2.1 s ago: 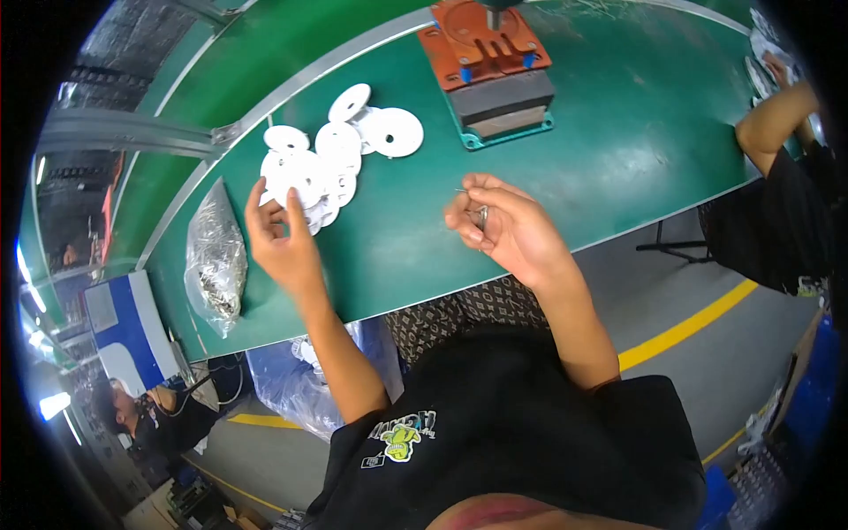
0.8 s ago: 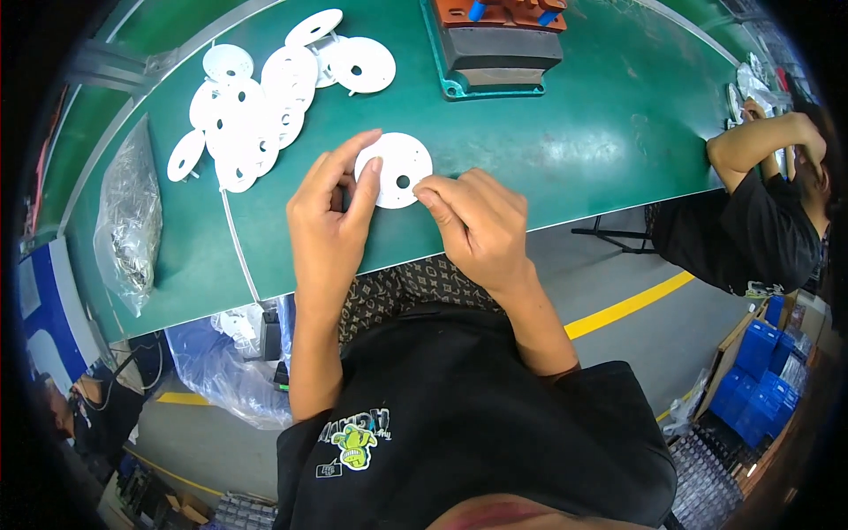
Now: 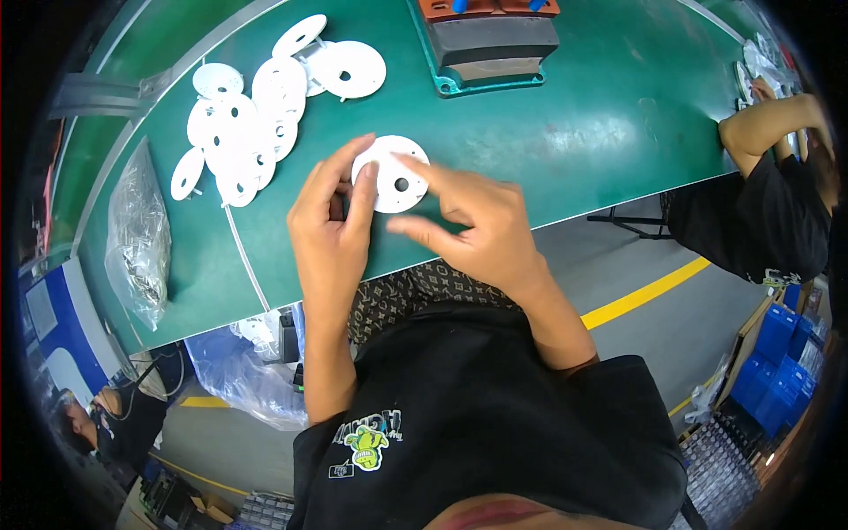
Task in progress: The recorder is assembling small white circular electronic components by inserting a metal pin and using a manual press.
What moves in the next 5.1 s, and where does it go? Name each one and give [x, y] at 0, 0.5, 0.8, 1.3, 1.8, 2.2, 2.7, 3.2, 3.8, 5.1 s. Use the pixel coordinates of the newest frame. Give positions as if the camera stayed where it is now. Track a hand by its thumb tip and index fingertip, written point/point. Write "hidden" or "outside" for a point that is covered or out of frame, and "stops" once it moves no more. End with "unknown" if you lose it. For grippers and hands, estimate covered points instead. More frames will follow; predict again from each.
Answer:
white plastic disc: [391, 174] [412, 180] [442, 159] outside [711, 4] [711, 4] [711, 4] outside [434, 2] outside
white plastic disc: [352, 69] [352, 69] [352, 69] [352, 69] [352, 69] [352, 69] [352, 69] [352, 69] [352, 69] [467, 135]
left hand: [372, 169]/[367, 142] [396, 200]/[375, 164] [421, 195]/[426, 154] [465, 15]/outside unknown
right hand: [401, 220]/[404, 164] [439, 174]/[432, 196] [474, 151]/[448, 174] [456, 160]/[430, 172] [471, 111]/[529, 67] [464, 94]/[519, 55] [471, 91]/[525, 56] [469, 93]/[526, 55] [475, 98]/[546, 35] [623, 43]/[618, 37]

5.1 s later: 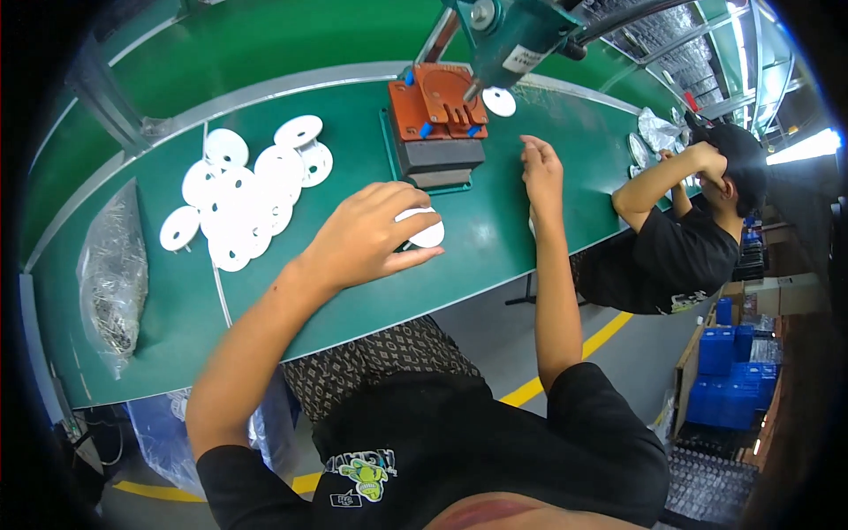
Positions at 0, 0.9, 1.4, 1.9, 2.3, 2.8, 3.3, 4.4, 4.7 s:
white plastic disc: [421, 228] [423, 229] [421, 232] [420, 231] [419, 231] [420, 226] [458, 145] [475, 96] [475, 96]
press lever with red knob: [643, 13] hidden hidden hidden hidden hidden hidden outside [615, 159]
small metal pin: hidden [461, 218] [434, 239] [433, 239] hidden hidden hidden hidden hidden
left hand: [429, 247]/[429, 217] [422, 257]/[424, 218] [425, 260]/[424, 216] [424, 259]/[424, 216] [424, 257]/[425, 217] [414, 252]/[415, 215] [411, 172]/[434, 142] unknown
right hand: [531, 146]/[528, 141] [470, 211]/[459, 217] [435, 232]/[437, 231] [430, 234]/[439, 231] [421, 240]/[436, 237] [510, 180]/[488, 173] [462, 134]/[461, 133] [450, 133]/[452, 134] [502, 174]/[500, 157]

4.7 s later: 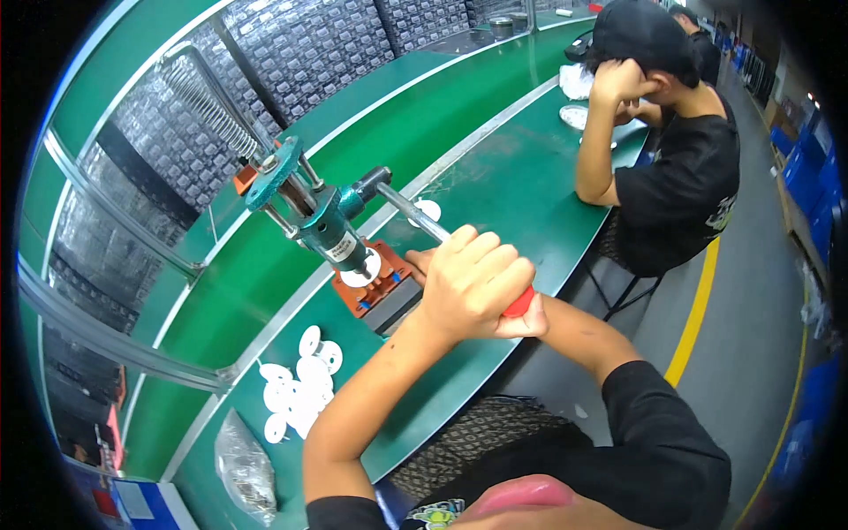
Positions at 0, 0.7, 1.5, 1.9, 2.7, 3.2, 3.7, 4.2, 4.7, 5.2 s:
white plastic disc: [360, 268] [360, 268] [371, 336] [372, 340] [423, 214] [420, 215] stops
white plastic disc: [309, 341] [309, 341] [309, 341] [309, 341] [305, 345] [310, 343] [287, 328] [369, 371] [375, 371] [378, 365]
press lever with red knob: [448, 240] [363, 95] stops
left hand: [536, 292]/[512, 281] [355, 312]/[332, 283] [342, 338]/[352, 337] [381, 345]/[375, 335] [307, 349]/[298, 342] [314, 345]/[302, 338] [284, 346]/[285, 337] [377, 392]/[368, 367] [377, 395]/[366, 378] [383, 390]/[371, 374]
right hand: [433, 289]/[425, 277] [391, 267]/[402, 267] [387, 339]/[378, 301] [395, 356]/[367, 309] [428, 231]/[440, 197] [425, 230]/[435, 188] [433, 229]/[445, 201] [475, 182]/[466, 173] [470, 176]/[464, 174] [398, 362]/[400, 351]

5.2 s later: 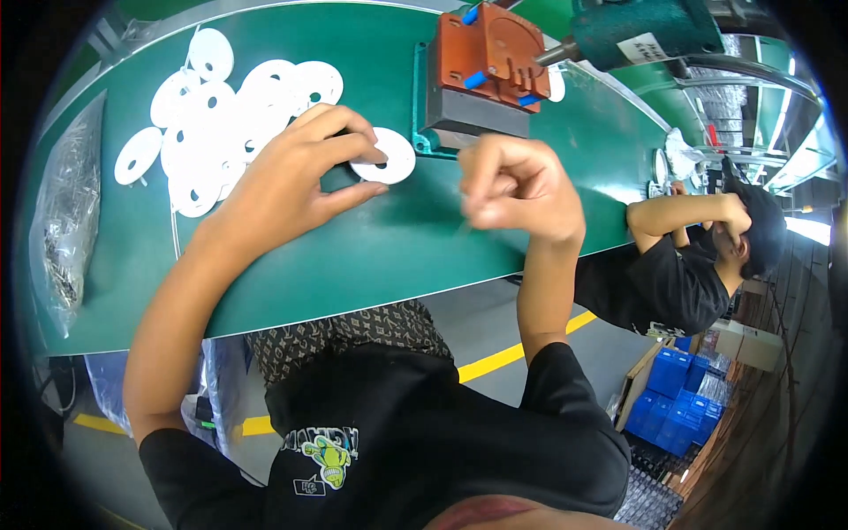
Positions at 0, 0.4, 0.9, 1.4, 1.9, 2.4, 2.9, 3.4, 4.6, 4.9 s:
white plastic disc: [383, 155] [384, 165] [384, 167] [380, 160] [377, 150] [314, 137] [289, 155] [299, 160] [344, 142] [357, 152]
small metal pin: [465, 224] [441, 208] [413, 191] [388, 175] [388, 175] hidden hidden hidden [407, 179] hidden
left hand: [364, 193]/[370, 161] [368, 206]/[378, 175] [370, 206]/[375, 181] [364, 197]/[381, 171] [361, 186]/[380, 161] [288, 131]/[295, 123] [277, 140]/[277, 139] [285, 146]/[285, 142] [323, 136]/[330, 124] [356, 158]/[362, 142]
right hand: [466, 195]/[474, 182] [404, 157]/[425, 161] [396, 162]/[418, 164] [411, 156]/[418, 140] [595, 93]/[576, 92] [393, 183]/[396, 144] [394, 194]/[388, 141] [384, 210]/[379, 153] [413, 210]/[412, 173] [414, 207]/[408, 179]

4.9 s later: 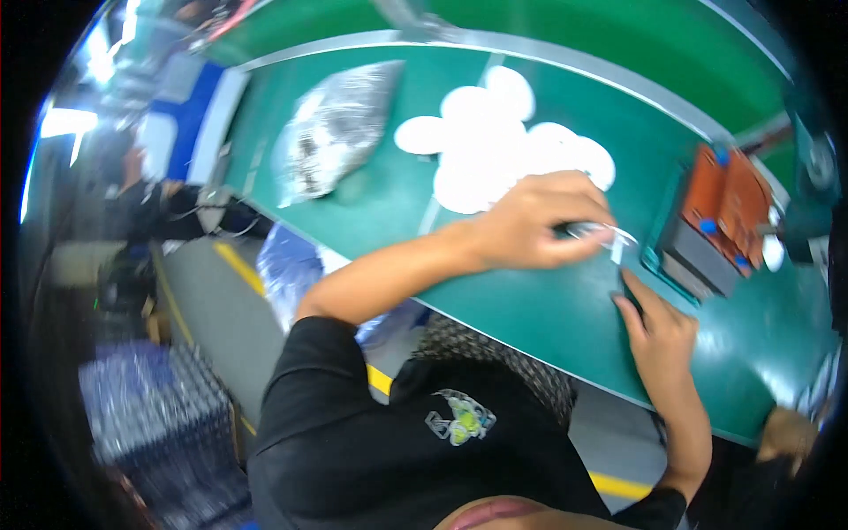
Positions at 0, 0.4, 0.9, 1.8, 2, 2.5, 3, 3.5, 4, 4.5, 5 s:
white plastic disc: [600, 235] [604, 234] [601, 222] [619, 262] [613, 266] [613, 260] [617, 264] [628, 254] [732, 251] [746, 245] [735, 257]
left hand: [598, 239]/[607, 229] [605, 236]/[610, 226] [586, 223]/[597, 215] [579, 282]/[603, 261] [579, 289]/[603, 268] [580, 284]/[600, 268] [573, 280]/[600, 255] [579, 236]/[602, 230] [683, 235]/[716, 244] [704, 236]/[730, 238] [688, 243]/[718, 251]
right hand: [620, 301]/[627, 276] [635, 298]/[640, 290] [604, 296]/[620, 282] [627, 266]/[636, 260] [616, 273]/[625, 271] [613, 272]/[622, 263] [596, 288]/[603, 274] [788, 263]/[783, 253] [760, 198]/[745, 190] [762, 199]/[746, 189] [751, 190]/[732, 178]

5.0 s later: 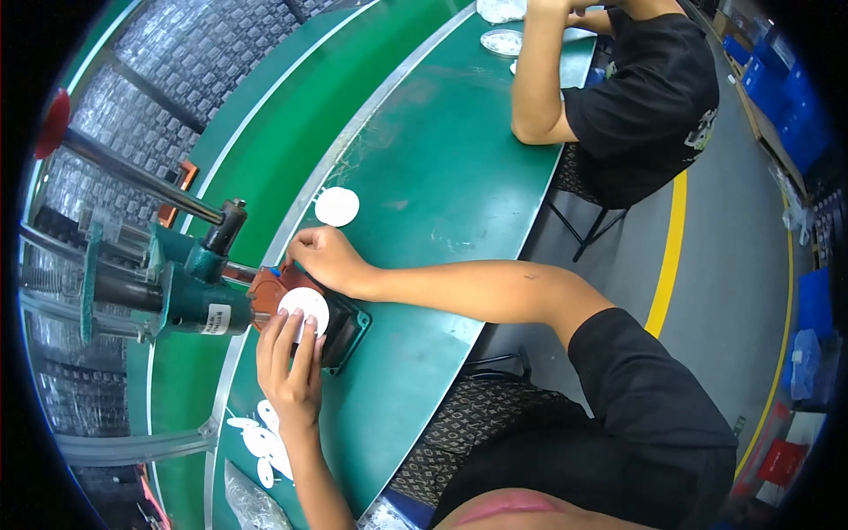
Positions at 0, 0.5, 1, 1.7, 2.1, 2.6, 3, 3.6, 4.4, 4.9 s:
white plastic disc: [302, 314] [282, 309] [282, 326] [275, 302] [264, 301] [266, 305] [266, 305] [266, 305] [266, 305] [273, 299]
press lever with red knob: [130, 172] [130, 172] [130, 172] hidden hidden [143, 115] [193, 137] [143, 198] [137, 151] [137, 151]
left hand: [314, 339]/[309, 320] [295, 333]/[287, 312] [294, 345]/[281, 327] [304, 325]/[273, 302] [294, 323]/[262, 307] unknown
right hand: [290, 246]/[288, 261] [295, 235]/[292, 251] [301, 248]/[299, 266] [305, 242]/[302, 255] [294, 244]/[295, 253] [306, 238]/[304, 250] [298, 239]/[300, 251] [284, 261]/[286, 266] [298, 247]/[298, 264] [295, 253]/[301, 265]

